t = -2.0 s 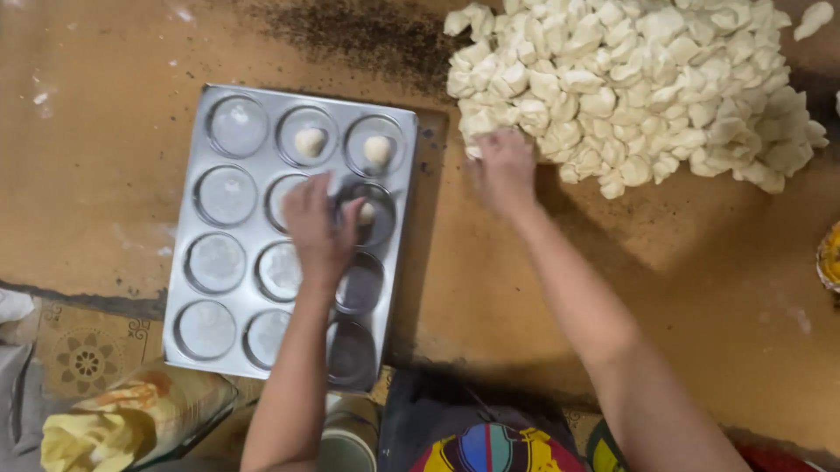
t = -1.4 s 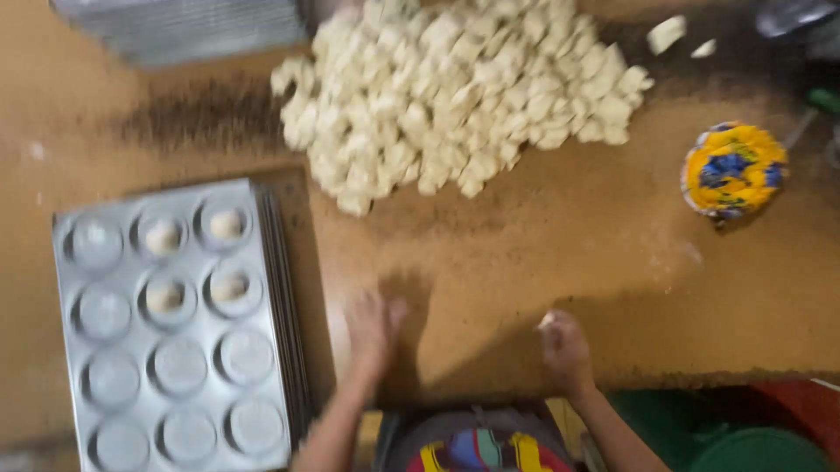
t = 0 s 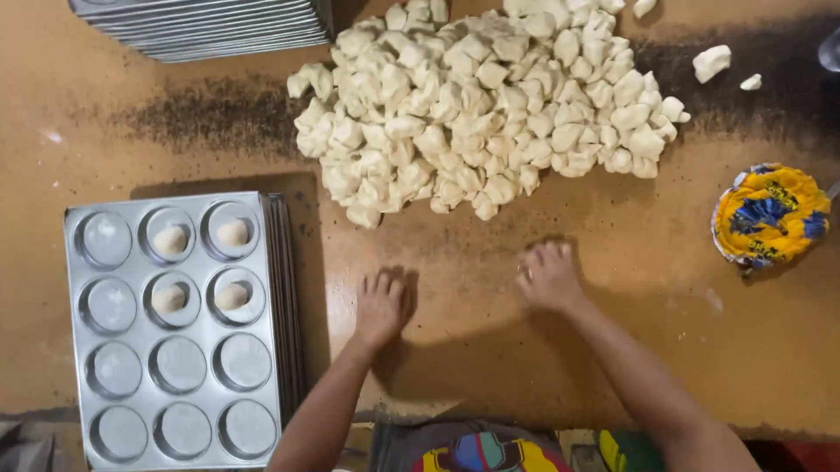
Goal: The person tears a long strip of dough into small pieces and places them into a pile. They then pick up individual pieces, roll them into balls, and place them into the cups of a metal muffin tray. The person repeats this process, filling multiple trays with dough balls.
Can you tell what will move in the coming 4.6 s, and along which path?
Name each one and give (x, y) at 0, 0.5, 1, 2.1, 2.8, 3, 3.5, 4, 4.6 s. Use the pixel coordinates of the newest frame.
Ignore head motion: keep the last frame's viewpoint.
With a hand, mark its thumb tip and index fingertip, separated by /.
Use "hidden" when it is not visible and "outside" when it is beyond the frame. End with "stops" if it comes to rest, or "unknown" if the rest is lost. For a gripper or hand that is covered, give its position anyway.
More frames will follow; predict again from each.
small dough piece: (385, 295) (362, 314) (185, 361) stops
small dough piece: (545, 266) (403, 288) (243, 363) stops
small dough piece: hidden hidden hidden (427, 303) (423, 252) (387, 293) (352, 344) (196, 428) (196, 428)
small dough piece: hidden hidden hidden (492, 291) (511, 238) (543, 260) (389, 302) (252, 429) (252, 429)
left hand: (414, 294)/(408, 287) (355, 325)/(356, 316) (215, 359)/(167, 344) (446, 304)/(439, 297) (442, 259)/(436, 252) (411, 291)/(407, 282) (353, 361)/(348, 340) (201, 411)/(159, 404) (366, 216)/(365, 203)
right hand: (520, 275)/(520, 268) (403, 301)/(400, 276) (322, 206)/(332, 200) (476, 275)/(485, 275) (488, 245)/(493, 231) (517, 264)/(518, 258) (392, 318)/(386, 295) (299, 255)/(313, 231) (530, 324)/(545, 328)

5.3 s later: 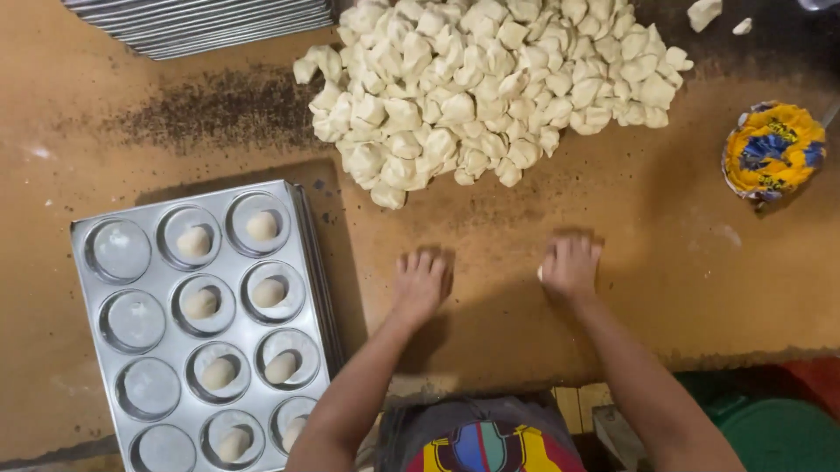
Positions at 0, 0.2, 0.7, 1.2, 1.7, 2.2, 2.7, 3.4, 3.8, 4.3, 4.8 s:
small dough piece: (423, 273) (465, 218) (458, 269) (439, 249) (118, 310) (134, 321) stops
small dough piece: (549, 270) (532, 208) (533, 236) (526, 220) (101, 242) (130, 250) stops
small dough piece: hidden hidden hidden hidden hidden hidden (429, 311) (421, 240) (416, 270) (411, 238) (345, 325)
small dough piece: hidden hidden hidden hidden hidden (405, 122) (589, 326) (562, 245) (586, 223) (555, 198) (314, 260)
left hand: (454, 271)/(444, 268) (488, 222)/(478, 217) (469, 253)/(466, 245) (456, 272)/(459, 243) (129, 304)/(113, 305) (330, 192)/(319, 175) (433, 280)/(434, 288) (444, 234)/(439, 234) (436, 266)/(437, 261) (430, 230)/(425, 220) (353, 342)/(343, 322)
right hand: (544, 250)/(551, 247) (513, 205)/(519, 197) (512, 226)/(514, 211) (513, 231)/(511, 203) (104, 254)/(95, 236) (405, 127)/(408, 110) (575, 317)/(589, 314) (557, 228)/(565, 219) (555, 229)/(559, 221) (532, 203)/(532, 185) (347, 263)/(334, 239)

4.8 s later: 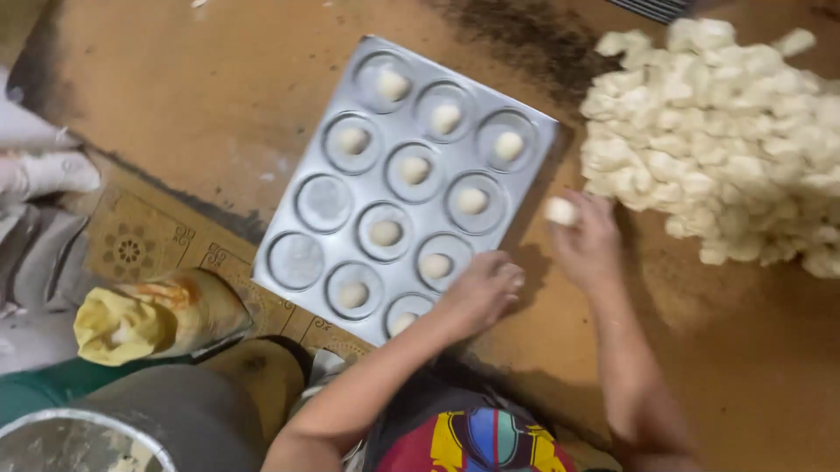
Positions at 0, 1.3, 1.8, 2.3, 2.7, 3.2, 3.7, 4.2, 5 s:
metal muffin tray: (399, 201) (299, 213) (114, 78) (196, 70) stops
small dough piece: (509, 278) (208, 277) (208, 277) hidden hidden hidden hidden hidden hidden
small dough piece: (560, 211) (234, 213) (234, 213) hidden hidden hidden hidden hidden hidden
small dough piece: hidden hidden hidden hidden (633, 156) (594, 257) (609, 257) (608, 254) (550, 245)
small dough piece: hidden hidden hidden hidden (705, 224) (711, 317) (725, 313) (716, 295) (595, 216)
left hand: (500, 296)/(505, 274) (305, 340)/(296, 344) (126, 196)/(105, 200) (475, 234)/(477, 216) (631, 187)/(641, 158) (614, 278)/(607, 264) (638, 269)/(629, 263) (630, 265)/(624, 257) (552, 253)/(554, 231)
right hand: (553, 232)/(563, 205) (398, 243)/(393, 236) (512, 262)/(511, 255) (643, 215)/(648, 210) (721, 249)/(726, 236) (684, 303)/(703, 308) (703, 298)/(716, 295) (698, 284)/(710, 277) (593, 231)/(608, 208)

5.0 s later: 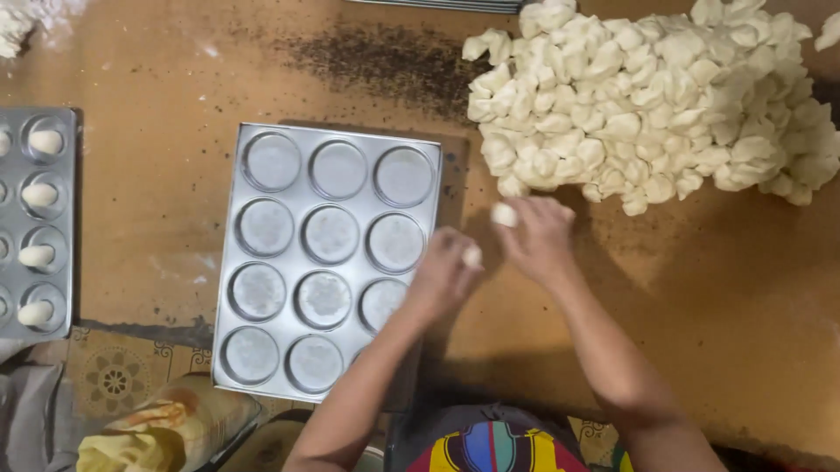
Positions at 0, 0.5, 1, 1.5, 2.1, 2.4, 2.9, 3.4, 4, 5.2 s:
small dough piece: (471, 257) (342, 179) stops
small dough piece: (504, 214) (410, 183) stops
small dough piece: hidden hidden (555, 229) (538, 278) (500, 287) (528, 231) (373, 245) (340, 241) stops
small dough piece: hidden hidden (634, 336) (600, 287) (640, 302) (646, 241) (416, 241) (394, 247) stops
small dough piece: hidden hidden hidden hidden hidden hidden hidden hidden (499, 309) (551, 221)
small dough piece: hidden hidden hidden hidden hidden hidden hidden (591, 178) (635, 344) (679, 227)
left hand: (474, 264)/(469, 243) (425, 194)/(407, 169) (555, 249)/(560, 221) (562, 278)/(553, 269) (528, 289)/(528, 283) (555, 226)/(543, 223) (385, 251)/(374, 239) (496, 236)/(490, 217) (531, 305)/(520, 295) (576, 223)/(566, 221)
right hand: (505, 230)/(509, 205) (554, 157)/(569, 143) (641, 342)/(652, 328) (591, 274)/(597, 276) (621, 293)/(629, 287) (629, 230)/(642, 222) (420, 248)/(417, 217) (578, 179)/(586, 171) (627, 338)/(637, 335) (649, 222)/(666, 211)

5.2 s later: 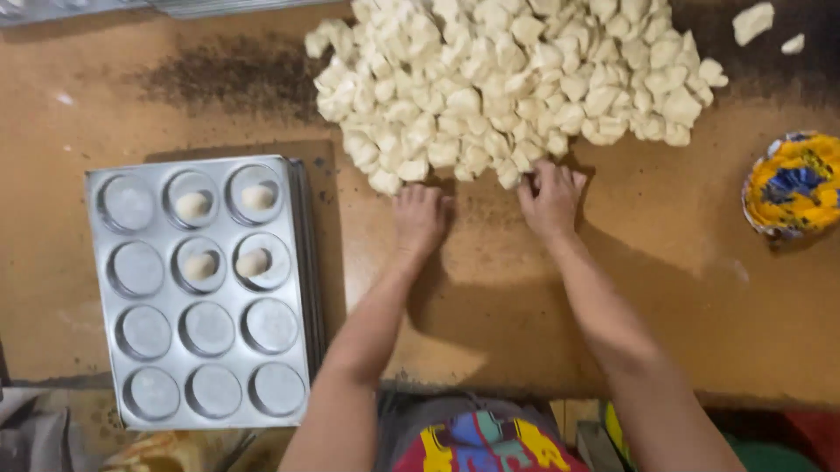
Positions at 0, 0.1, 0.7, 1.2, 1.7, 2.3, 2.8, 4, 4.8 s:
small dough piece: (421, 210) (428, 222) (202, 339) (211, 347) stops
small dough piece: (547, 190) (543, 201) (253, 338) (265, 336) stops
small dough piece: hidden hidden hidden (386, 181) (390, 296) (395, 230) (416, 242) (155, 287) (130, 279)
small dough piece: hidden hidden hidden (443, 194) (567, 305) (565, 236) (562, 218) (154, 233) (140, 219)
left hand: (447, 207)/(438, 206) (458, 212)/(448, 215) (212, 335)/(202, 334) (387, 217)/(398, 201) (418, 290)/(406, 284) (421, 230)/(417, 222) (441, 234)/(436, 227) (170, 286)/(162, 272) (337, 141)/(340, 125)
right hand: (524, 189)/(534, 176) (519, 192)/(529, 177) (247, 353)/(250, 330) (455, 207)/(456, 199) (548, 300)/(551, 295) (549, 230)/(554, 221) (539, 209)/(541, 197) (160, 244)/(150, 225) (444, 211)/(445, 199)

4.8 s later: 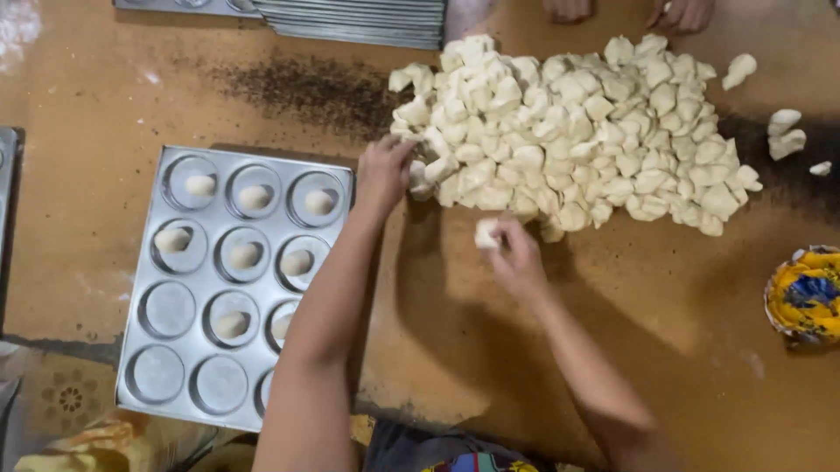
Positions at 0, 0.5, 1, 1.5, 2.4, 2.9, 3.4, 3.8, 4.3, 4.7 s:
small dough piece: (409, 147) (419, 322) (434, 310) (451, 296) (457, 280) (465, 285) (465, 245) (365, 353) (149, 314) (170, 325)
small dough piece: (487, 233) (584, 371) (569, 351) (581, 331) (571, 313) (575, 288) (572, 259) (457, 292) (257, 417) hidden
left hand: (403, 159)/(410, 146) (446, 315)/(441, 306) (473, 318)/(466, 307) (470, 299)/(471, 290) (475, 278)/(472, 264) (488, 278)/(482, 274) (488, 239)/(479, 237) (383, 361)/(379, 333) (173, 310)/(158, 305) (391, 234)/(381, 214)
right hand: (490, 247)/(494, 236) (582, 367)/(591, 366) (558, 327)/(565, 332) (558, 319)/(565, 312) (553, 302)/(562, 284) (560, 271)/(570, 266) (550, 249)/(560, 242) (460, 307)/(458, 284) (275, 413)/(278, 376) (486, 194)/(495, 177)

